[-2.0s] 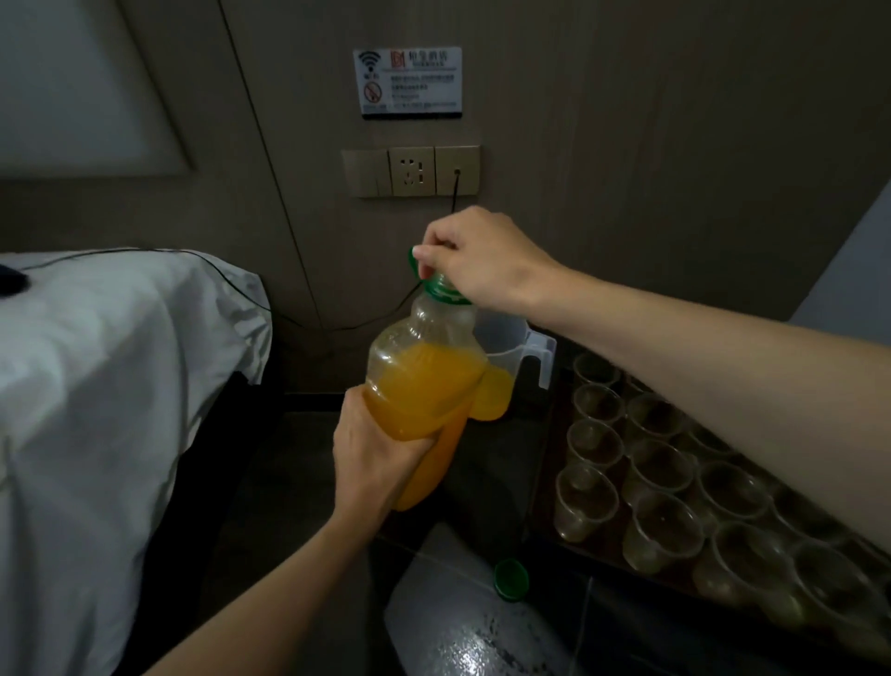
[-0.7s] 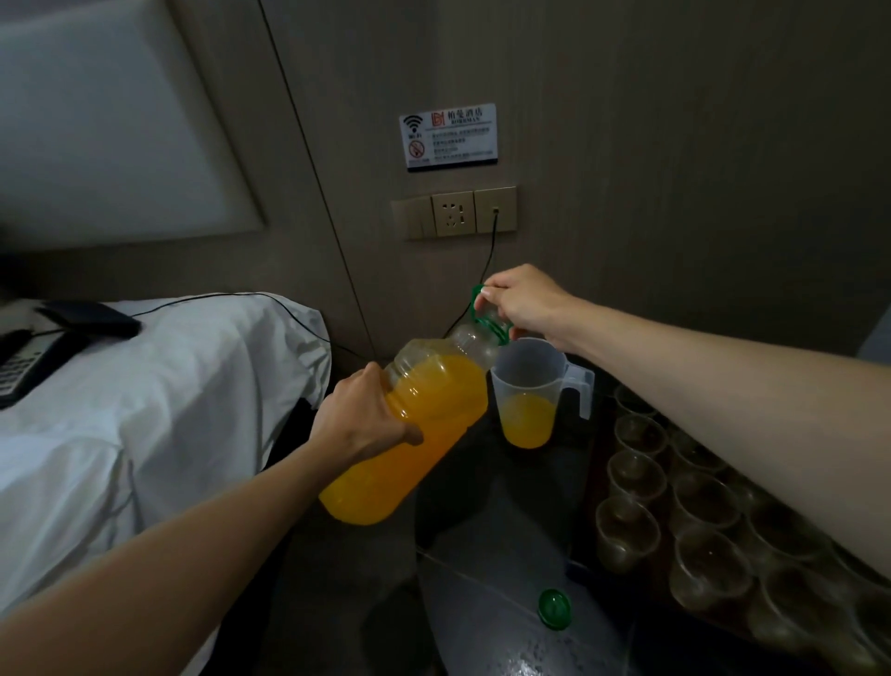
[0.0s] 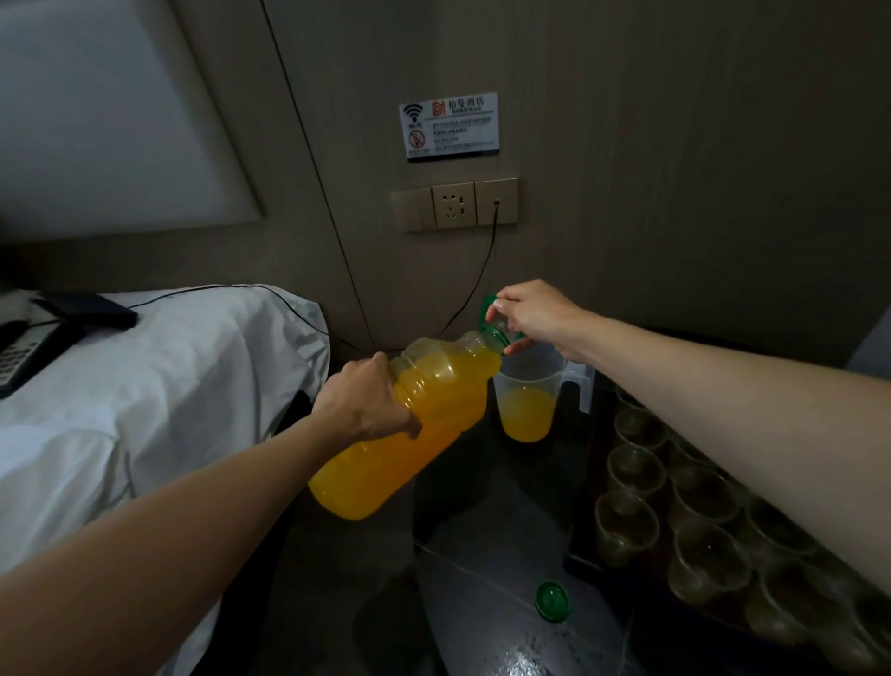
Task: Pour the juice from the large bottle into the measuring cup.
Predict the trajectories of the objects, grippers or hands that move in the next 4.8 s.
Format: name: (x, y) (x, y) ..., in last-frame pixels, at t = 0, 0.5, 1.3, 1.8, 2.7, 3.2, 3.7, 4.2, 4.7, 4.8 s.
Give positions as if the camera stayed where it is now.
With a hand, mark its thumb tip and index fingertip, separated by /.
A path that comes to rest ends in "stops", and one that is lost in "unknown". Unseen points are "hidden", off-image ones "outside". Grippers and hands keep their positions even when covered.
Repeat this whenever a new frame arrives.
large clear juice bottle: (406, 424) (402, 430) (401, 425) (397, 420) (387, 411) (385, 409) (384, 408) stops
left hand: (422, 429)/(390, 377) (419, 428)/(389, 375) (415, 425)/(390, 376) (412, 422)/(388, 367) (404, 414)/(382, 362) (402, 412)/(378, 364) (400, 408)/(377, 362) stops

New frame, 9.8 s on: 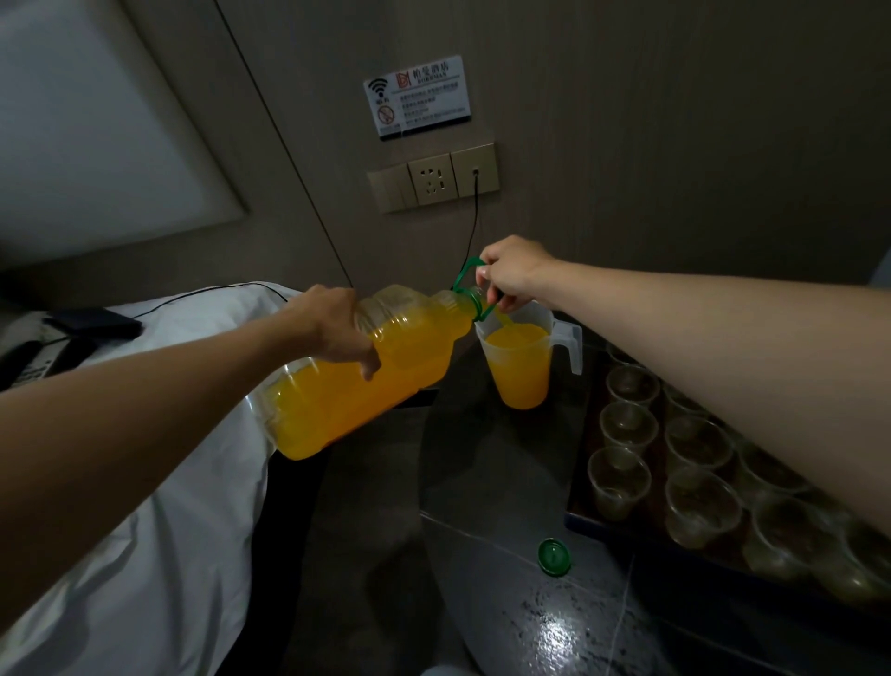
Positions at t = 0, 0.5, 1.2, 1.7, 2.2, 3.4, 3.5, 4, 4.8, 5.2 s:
large clear juice bottle: (359, 368) (359, 370) (360, 371) (364, 371) (369, 368) (465, 425) (462, 427) (456, 426) (468, 430) (468, 428)
green bottle cap: (554, 556) (554, 556) (554, 556) (554, 556) (554, 556) (554, 556) (554, 556) (554, 556) (536, 553) (535, 543)
left hand: (381, 372)/(364, 322) (383, 372)/(365, 324) (384, 373)/(361, 327) (385, 374)/(365, 326) (389, 372)/(362, 322) (494, 452)/(432, 415) (498, 453)/(433, 418) (502, 468)/(429, 421) (503, 394)/(420, 354) (501, 397)/(427, 359)
right hand: (486, 266)/(480, 280) (485, 269)/(478, 282) (487, 268)/(479, 282) (487, 269)/(481, 284) (492, 257)/(484, 273) (451, 319)/(443, 325) (444, 329)/(435, 336) (459, 382)/(437, 351) (546, 565)/(520, 525) (561, 577)/(534, 531)

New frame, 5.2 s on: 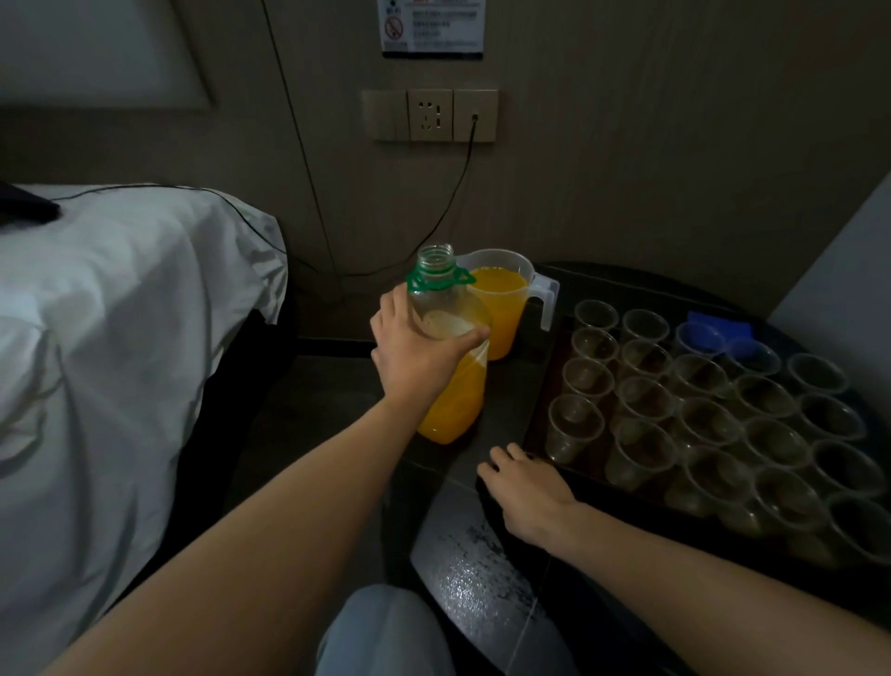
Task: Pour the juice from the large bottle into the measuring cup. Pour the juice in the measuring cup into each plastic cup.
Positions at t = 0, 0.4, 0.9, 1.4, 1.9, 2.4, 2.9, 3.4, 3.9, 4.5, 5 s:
green bottle cap: (486, 477) (486, 469) (515, 264) (437, 241) (433, 251) (431, 249) (424, 248) (419, 250) (425, 250) (448, 250) (448, 250)
left hand: (486, 327)/(414, 281) (486, 326)/(416, 283) (485, 326)/(414, 283) (482, 324)/(416, 285) (482, 326)/(413, 284) (482, 325)/(414, 284) (483, 326)/(413, 284) (483, 325)/(412, 285) (488, 326)/(411, 281) (523, 190)/(467, 120) (543, 259)/(497, 264)
right hand: (507, 507)/(487, 467) (492, 477)/(480, 442) (496, 276)/(516, 253) (425, 257)/(428, 215) (421, 273)/(424, 239) (395, 223)/(419, 218) (395, 265)/(442, 247) (401, 252)/(446, 256) (389, 239)/(459, 257) (589, 114)/(558, 168) (580, 209)/(559, 239)

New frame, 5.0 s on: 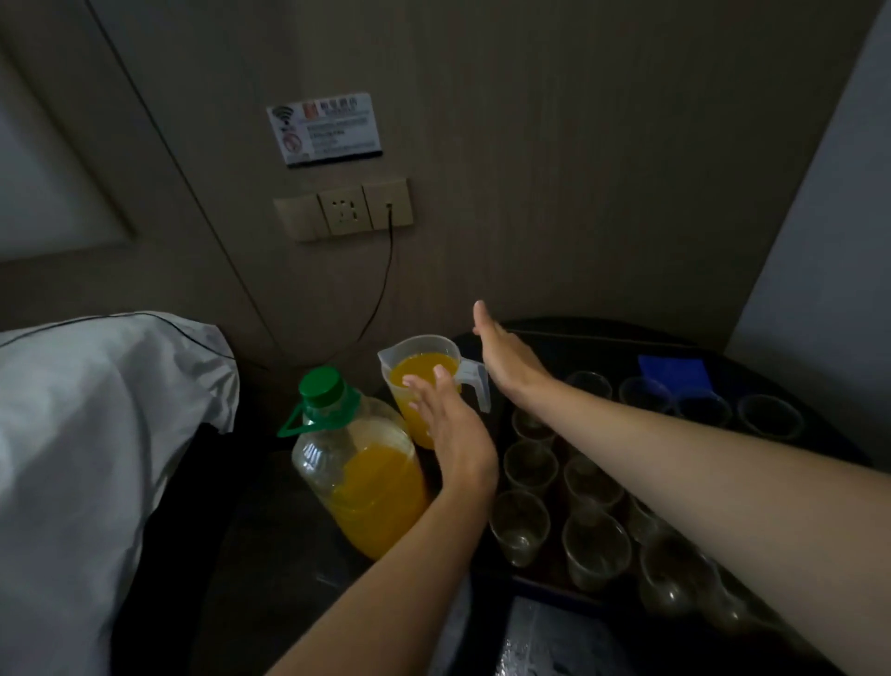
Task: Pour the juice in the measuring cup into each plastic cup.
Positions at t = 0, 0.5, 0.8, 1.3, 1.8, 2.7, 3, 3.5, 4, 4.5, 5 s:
clear plastic measuring cup: (422, 387) (427, 380) (426, 380) (432, 350) (551, 303) (666, 342) (660, 344) (655, 350) (643, 354) stops
left hand: (438, 365)/(403, 370) (404, 376)/(378, 395) (405, 381)/(378, 388) (408, 346)/(382, 338) (502, 312)/(496, 301) (633, 348)/(606, 344) (615, 359)/(602, 351) (617, 367)/(599, 354) (606, 371)/(593, 360) stops
right hand: (476, 301)/(473, 324) (450, 336)/(451, 365) (437, 354)/(442, 362) (454, 315)/(458, 318) (584, 231)/(596, 239) (699, 260)/(717, 263) (688, 260)/(702, 266) (679, 267)/(691, 272) (663, 270)/(672, 272) (658, 266)/(667, 266) (661, 264)/(670, 261)

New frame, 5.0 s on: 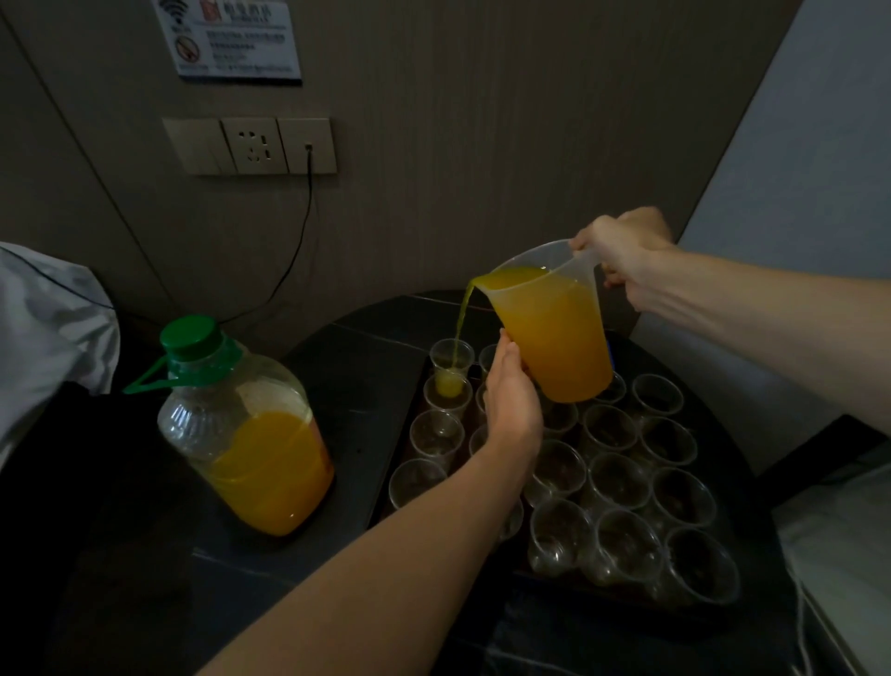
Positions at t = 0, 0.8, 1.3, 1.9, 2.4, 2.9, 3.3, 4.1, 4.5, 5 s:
clear plastic measuring cup: (548, 322) (543, 317) (548, 317) (550, 314) (550, 314) (547, 320) (547, 318) (550, 337) (556, 351) (557, 367)
left hand: (513, 338)/(507, 325) (502, 343)/(496, 322) (505, 348)/(501, 324) (507, 344)/(502, 324) (505, 343)/(500, 324) (508, 355)/(500, 330) (505, 350)/(500, 328) (516, 397)/(503, 342) (518, 417)/(507, 357) (525, 427)/(510, 369)
right hand: (577, 237)/(586, 236) (572, 230)/(580, 229) (576, 227)/(583, 224) (579, 221)/(589, 217) (576, 221)/(585, 219) (573, 229)/(584, 225) (574, 228)/(584, 226) (589, 248)/(597, 254) (592, 262)/(600, 269) (584, 270)/(591, 273)

